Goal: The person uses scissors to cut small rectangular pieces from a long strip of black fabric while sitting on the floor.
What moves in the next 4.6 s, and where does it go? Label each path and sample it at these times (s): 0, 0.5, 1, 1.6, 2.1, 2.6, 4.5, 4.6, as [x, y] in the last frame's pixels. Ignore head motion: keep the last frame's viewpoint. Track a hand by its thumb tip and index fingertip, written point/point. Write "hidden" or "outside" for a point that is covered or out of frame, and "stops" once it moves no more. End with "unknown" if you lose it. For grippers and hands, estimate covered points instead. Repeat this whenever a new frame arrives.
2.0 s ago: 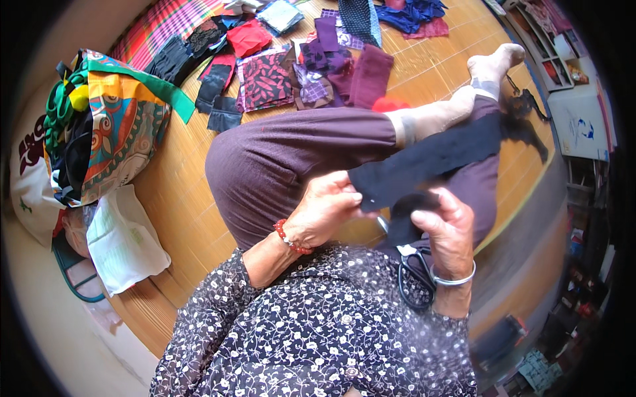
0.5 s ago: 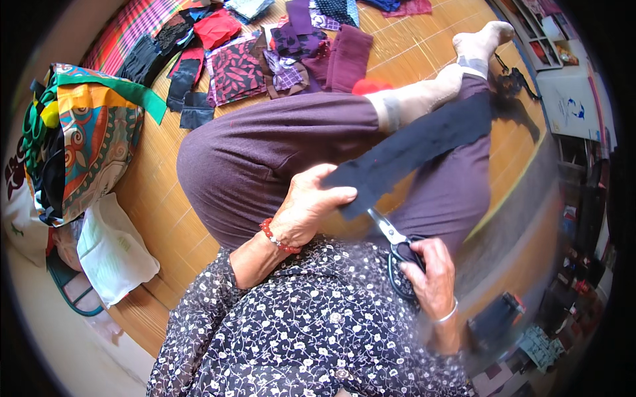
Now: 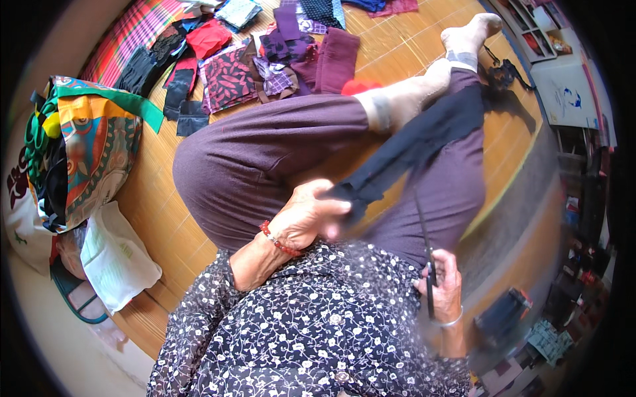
black-handled metal scissors: [428, 253] [429, 268] [401, 264] [396, 263] [399, 259] [401, 254] [369, 238] [369, 238]
long black fabric strip: [419, 141] [420, 146] [424, 153] [422, 153] [420, 156] [421, 155] [437, 126] [437, 126]
small black fabric rectangle: [346, 203] [349, 201] [352, 211] [349, 212] [350, 212] [352, 212] [334, 197] [334, 196]
left hand: [346, 206]/[345, 193] [345, 196]/[349, 186] [342, 197]/[350, 192] [337, 200]/[343, 192] [343, 196]/[347, 196] [341, 199]/[349, 193] [312, 179]/[340, 180] [314, 177]/[342, 180]
right hand: [416, 279]/[432, 254] [410, 305]/[428, 267] [383, 296]/[401, 251] [380, 292]/[394, 253] [380, 294]/[394, 253] [384, 285]/[395, 251] [353, 206]/[355, 193] [352, 206]/[353, 194]

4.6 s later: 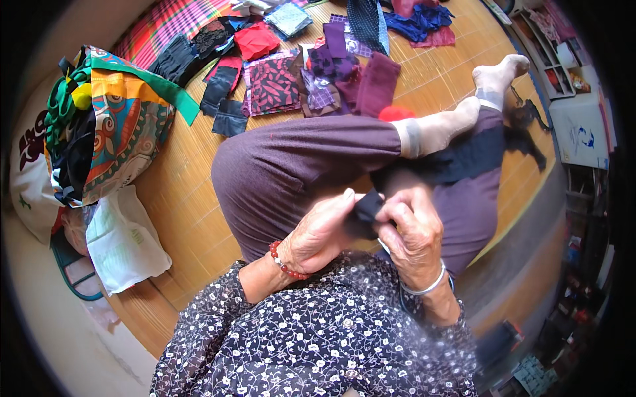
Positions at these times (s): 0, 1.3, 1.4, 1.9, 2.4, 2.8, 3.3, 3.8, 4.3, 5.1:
black-handled metal scissors: [390, 253] [390, 253] [390, 253] [390, 253] [390, 253] [408, 267] [450, 271] [420, 275] [415, 265] [417, 269]
small black fabric rectangle: [366, 213] [268, 164] [265, 166] [262, 164] [268, 163] stops
small black fabric rectangle: hidden [253, 196] [256, 200] [271, 195] [303, 223] [353, 240] [371, 205] [393, 210] [385, 212] [393, 231]
left hand: [353, 194]/[376, 199] [181, 191]/[244, 171] [188, 189]/[250, 169] [251, 223]/[272, 168] [286, 219]/[282, 205] [359, 235]/[356, 225] [374, 201]/[373, 187] [399, 206]/[398, 191] [392, 207]/[394, 192] [402, 220]/[403, 217]
right hand: [382, 225]/[385, 214] [311, 164]/[308, 147] [319, 172]/[315, 154] [329, 199]/[323, 180] [370, 236]/[367, 219] [427, 290]/[431, 267] [422, 288]/[443, 266] [392, 304]/[419, 260] [392, 290]/[413, 261] [396, 289]/[410, 267]

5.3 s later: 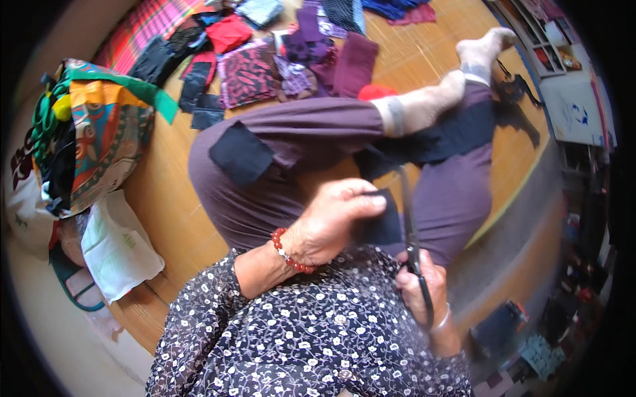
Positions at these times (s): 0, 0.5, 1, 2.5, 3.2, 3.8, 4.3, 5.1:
black-handled metal scissors: [413, 250] [409, 242] [407, 241] [405, 237] [444, 249] [443, 253] [443, 257] [450, 206]
long black fabric strip: [447, 138] [447, 138] [447, 138] [447, 138] [447, 138] [445, 143] [440, 149] [435, 173]
small black fabric rectangle: [240, 153] [240, 153] [257, 149] [244, 203] [219, 196] stops
small black fabric rectangle: [377, 218] [257, 183] [250, 159] [182, 161] stops
left hand: [382, 206]/[386, 199] [245, 175]/[243, 157] [239, 150]/[233, 141] [234, 201]/[231, 194] [373, 181]/[372, 152] [382, 197]/[384, 174] [378, 202]/[383, 196] [393, 220]/[394, 197]
right hand: [394, 273]/[402, 258] [389, 268]/[404, 247] [386, 268]/[403, 245] [394, 260]/[404, 241] [423, 263]/[438, 247] [421, 270]/[435, 252] [419, 283]/[439, 249] [418, 225]/[434, 202]

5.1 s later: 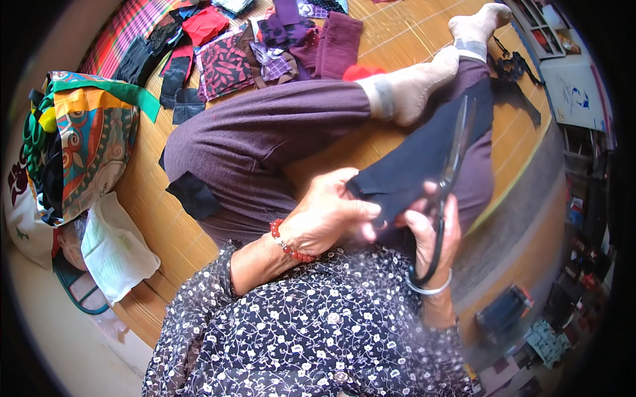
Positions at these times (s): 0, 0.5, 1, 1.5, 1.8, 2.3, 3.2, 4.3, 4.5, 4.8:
black-handled metal scissors: [444, 191] [440, 183] [441, 181] [438, 181] [439, 183] [437, 184] [433, 178] [425, 184] [422, 186] [420, 187]
long black fabric strip: [427, 154] [420, 157] [420, 155] [427, 150] [426, 154] [428, 145] [424, 145] [413, 153] stops
small black fabric rectangle: [193, 196] [193, 196] [193, 196] [193, 196] [193, 196] [193, 196] [285, 220] [362, 213] stops
left hand: [379, 209]/[381, 183] [368, 228]/[379, 202] [370, 210]/[374, 186] [367, 212]/[375, 201] [326, 224]/[332, 209] [238, 250]/[244, 236] [272, 221]/[271, 194] [358, 190]/[349, 194] [353, 185]/[347, 188] [357, 188]/[353, 187]
right hand: [409, 213]/[428, 187] [401, 210]/[423, 171] [401, 214]/[422, 172] [399, 213]/[421, 171] [401, 217]/[420, 175] [406, 212]/[420, 170] [398, 214]/[412, 167] [392, 219]/[404, 177] [390, 219]/[402, 178] [387, 219]/[399, 182]

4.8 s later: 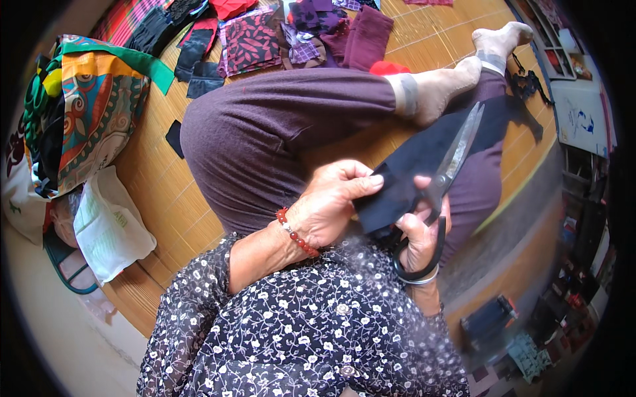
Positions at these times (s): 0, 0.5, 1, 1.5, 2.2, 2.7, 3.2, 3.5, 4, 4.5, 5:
black-handled metal scissors: [438, 186] [435, 183] [431, 178] [418, 160] [451, 174] [474, 187] [487, 220] [485, 230] [476, 223] [475, 218] [471, 211]
long black fabric strip: [433, 151] [430, 149] [426, 148] [451, 139] [438, 140] [454, 135] [466, 133] [472, 127] [465, 135] [454, 139] [448, 141]
small black fabric rectangle: [383, 201] [378, 199] [372, 199] [372, 209] [394, 198] [421, 212] [446, 232] [444, 242] [435, 238] [432, 236] [426, 228]
left hand: [379, 179]/[375, 179] [377, 173]/[372, 176] [373, 174]/[364, 179] [384, 192]/[375, 179] [363, 157]/[386, 154] [385, 156]/[388, 155] [404, 148]/[409, 144] [414, 145]/[415, 141] [375, 152]/[370, 141] [360, 171]/[370, 151] [367, 169]/[370, 164]
right hand: [404, 213]/[418, 178] [399, 202]/[414, 178] [395, 197]/[412, 171] [388, 199]/[411, 156] [407, 211]/[423, 169] [434, 219]/[452, 176] [457, 240]/[475, 210] [454, 247]/[473, 221] [443, 244]/[462, 215] [439, 242]/[458, 212] [435, 234]/[453, 202]

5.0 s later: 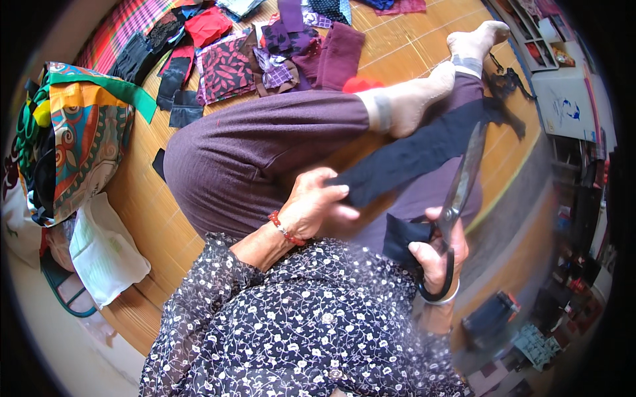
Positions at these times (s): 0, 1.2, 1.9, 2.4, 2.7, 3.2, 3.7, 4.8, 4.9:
black-handled metal scissors: [449, 218] [400, 171] [380, 168] [380, 166] [379, 162] [419, 170] [414, 273] [393, 259] [393, 259]
small black fabric rectangle: [404, 239] [365, 204] [356, 206] [355, 207] [356, 211] [354, 200] [346, 206] [342, 220] [342, 220]
left hand: [345, 185]/[348, 180] [345, 180]/[355, 182] [322, 160]/[354, 184] [359, 206]/[365, 193] [352, 203]/[361, 195] [354, 193]/[352, 187] [346, 193]/[347, 185] [345, 213]/[347, 201] [345, 213]/[347, 201]
right hand: [415, 244]/[430, 212] [380, 214]/[382, 176] [375, 200]/[372, 164] [375, 196]/[373, 161] [371, 192]/[375, 156] [385, 206]/[405, 169] [397, 309]/[409, 263] [379, 289]/[388, 264] [380, 290]/[388, 265]

